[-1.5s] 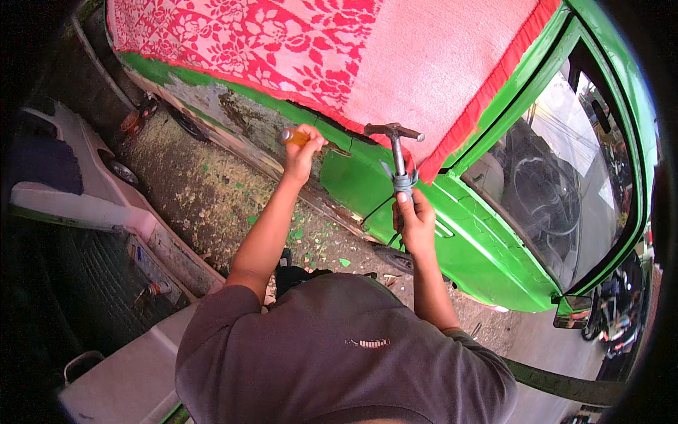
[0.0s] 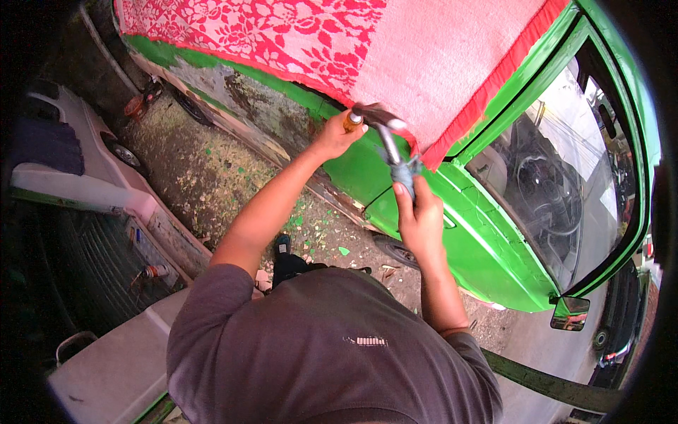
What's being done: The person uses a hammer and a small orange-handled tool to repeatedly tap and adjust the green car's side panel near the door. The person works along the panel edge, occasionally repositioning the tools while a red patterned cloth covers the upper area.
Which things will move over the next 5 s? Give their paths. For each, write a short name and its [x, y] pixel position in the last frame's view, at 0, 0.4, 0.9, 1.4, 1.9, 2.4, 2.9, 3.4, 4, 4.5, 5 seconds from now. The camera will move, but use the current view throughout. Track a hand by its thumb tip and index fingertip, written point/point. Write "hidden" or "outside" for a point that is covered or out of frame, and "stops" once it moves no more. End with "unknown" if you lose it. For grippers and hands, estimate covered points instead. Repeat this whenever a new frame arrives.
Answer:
hammer with grey-wrapped handle: [398, 165] [426, 160] [420, 175] [417, 184] [396, 207] [352, 228] [356, 253] [382, 225] [406, 198] [436, 201] [410, 196]
orange-handled chisel: [351, 123] [316, 118] [323, 131] [323, 181] [327, 167] [331, 166] [333, 167] [351, 156] [371, 134] [378, 144] [374, 134]
left hand: [365, 129]/[362, 124] [335, 121]/[326, 123] [343, 134]/[333, 136] [340, 177]/[333, 172] [343, 166]/[332, 164] [347, 163]/[337, 160] [347, 163]/[336, 162] [361, 154]/[352, 153] [373, 140]/[364, 135] [373, 149]/[369, 141] [373, 138]/[368, 133]
right hand: [396, 186]/[404, 184] [420, 180]/[421, 190] [418, 194]/[416, 201] [416, 202]/[412, 208] [394, 226]/[398, 227] [353, 247]/[364, 230] [351, 255]/[360, 243] [370, 243]/[378, 240] [402, 214]/[405, 218] [419, 213]/[417, 212] [402, 210]/[403, 217]

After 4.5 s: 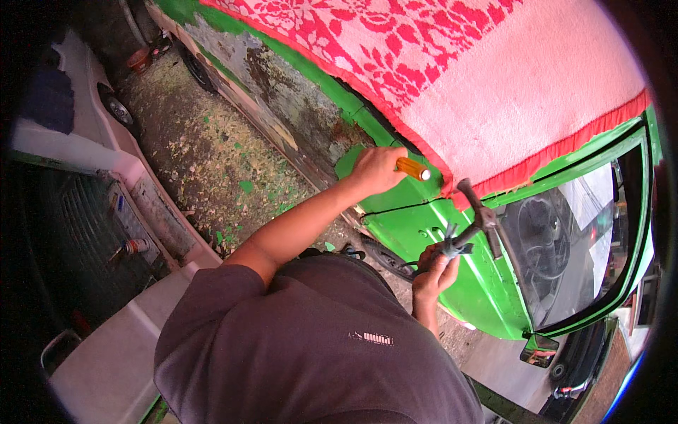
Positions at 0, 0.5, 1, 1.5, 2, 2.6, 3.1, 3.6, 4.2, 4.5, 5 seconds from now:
hammer with grey-wrapped handle: [457, 243] [431, 229] [438, 249] [424, 262] [414, 257] [415, 248] [423, 263] [419, 255] [418, 252] [419, 250] [415, 219]
orange-handled chisel: [408, 166] [406, 154] [366, 114] [367, 154] [403, 181] [402, 175] [374, 186] [358, 190] [344, 188] [341, 184] [368, 130]
left hand: [402, 170]/[399, 160] [405, 159]/[399, 152] [382, 125]/[371, 131] [381, 162]/[371, 158] [396, 182]/[394, 171] [392, 175]/[392, 165] [381, 185]/[371, 180] [375, 184]/[363, 180] [366, 183]/[354, 179] [363, 180]/[352, 176] [381, 140]/[369, 143]
right hand: [439, 251]/[435, 248] [421, 242]/[419, 247] [429, 262]/[420, 266] [415, 274]/[407, 277] [402, 269]/[398, 275] [408, 263]/[403, 272] [412, 272]/[407, 273] [410, 266]/[405, 263] [408, 263]/[404, 262] [408, 261]/[403, 259] [405, 237]/[404, 244]

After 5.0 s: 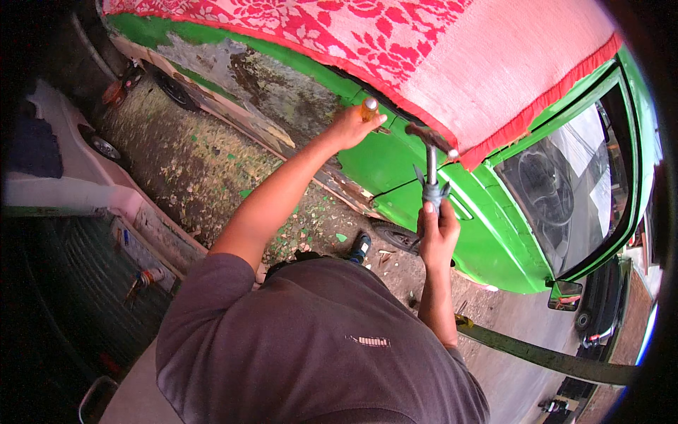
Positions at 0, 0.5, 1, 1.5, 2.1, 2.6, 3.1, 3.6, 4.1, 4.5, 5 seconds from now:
hammer with grey-wrapped handle: [431, 185] [424, 134] [432, 142] [417, 152] [411, 184] [418, 183] [424, 165] [424, 159] [423, 160] [407, 154] [422, 148]
orange-handled chisel: [368, 111] [380, 112] [375, 106] [371, 115] [366, 140] [354, 107] [358, 112] [367, 114] stops
left hand: [382, 118]/[370, 123] [389, 118]/[379, 121] [388, 117]/[377, 120] [386, 121]/[374, 125] [381, 138]/[375, 138] [373, 115]/[364, 119] [376, 118]/[367, 123] [382, 122]/[370, 127] stops
right hand: [426, 204]/[425, 211] [422, 154]/[424, 157] [426, 162]/[428, 161] [415, 170]/[420, 171] [406, 199]/[410, 194] [415, 200]/[411, 200] [421, 182]/[419, 183] [420, 180]/[425, 181] [416, 178]/[421, 177] [409, 173]/[417, 169] [422, 167]/[426, 166]

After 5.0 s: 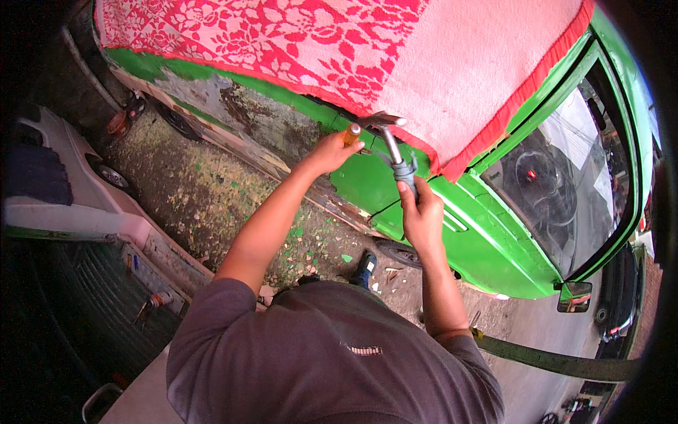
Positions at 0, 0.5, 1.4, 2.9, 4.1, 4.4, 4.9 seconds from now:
hammer with grey-wrapped handle: [399, 164] [407, 178] [410, 182] [413, 186] [414, 185] [406, 170] [393, 164]
orange-handled chisel: [351, 137] [323, 140] [351, 139] [323, 138] [341, 132] [346, 131] [352, 129]
left hand: [362, 144]/[352, 147] [342, 144]/[336, 148] [363, 148]/[354, 148] [343, 146]/[336, 147] [350, 144]/[346, 138] [352, 143]/[349, 139] [355, 140]/[353, 137]
right hand: [400, 184]/[407, 182] [405, 195]/[404, 200] [399, 200]/[405, 200] [411, 205]/[412, 207] [413, 202]/[414, 207] [399, 193]/[407, 193] [393, 183]/[405, 185]

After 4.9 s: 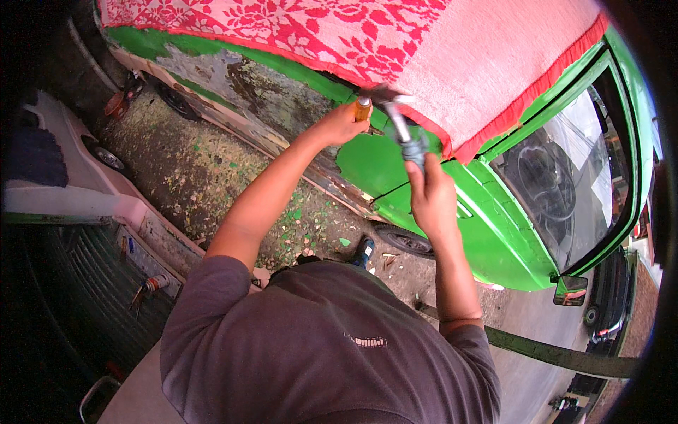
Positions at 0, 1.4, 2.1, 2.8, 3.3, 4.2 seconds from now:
hammer with grey-wrapped handle: [409, 145] [399, 144] [426, 170] [410, 179] [396, 169] [411, 168]
orange-handled chisel: [362, 110] [367, 116] [344, 119] [355, 133] [356, 125] [361, 122]
left hand: [365, 121]/[363, 119] [367, 134]/[366, 122] [355, 130]/[354, 127] [362, 143]/[365, 143] [362, 136]/[364, 135] [369, 134]/[371, 129]
right hand: [409, 164]/[419, 167] [403, 163]/[411, 165] [424, 188]/[422, 195] [400, 197]/[405, 203] [396, 184]/[402, 193] [401, 179]/[404, 190]

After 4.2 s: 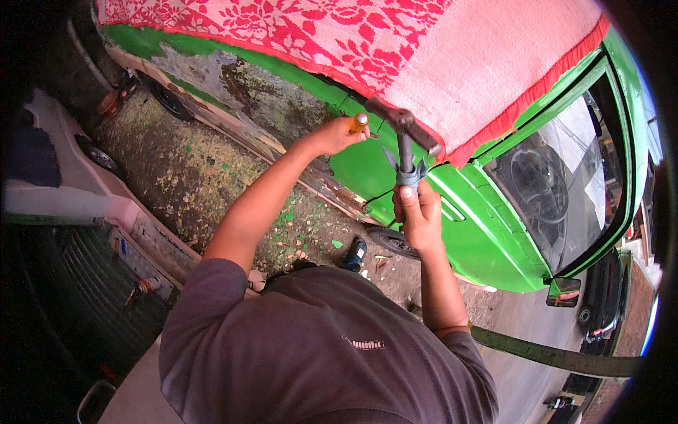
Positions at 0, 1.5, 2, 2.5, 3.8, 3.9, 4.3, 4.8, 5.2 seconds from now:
hammer with grey-wrapped handle: [407, 173] [409, 164] [417, 177] [393, 195] [373, 175] [377, 175] [390, 171] [394, 178] [392, 181]
orange-handled chisel: [357, 125] [349, 130] [339, 137] [333, 146] [343, 123] [338, 125] [344, 126] [331, 133] [325, 142]
left hand: [365, 137]/[367, 133] [361, 139]/[357, 136] [359, 145]/[361, 142] [355, 149]/[346, 151] [357, 133]/[353, 134] [356, 135]/[356, 134] [360, 137]/[353, 138] [351, 139]/[340, 145] [351, 146]/[339, 151]
right hand: [396, 183]/[399, 195] [404, 178]/[400, 188] [415, 190]/[407, 199] [390, 210]/[394, 221] [372, 190]/[382, 199] [373, 193]/[381, 202] [381, 188]/[385, 201] [389, 194]/[391, 206] [388, 196]/[389, 208]

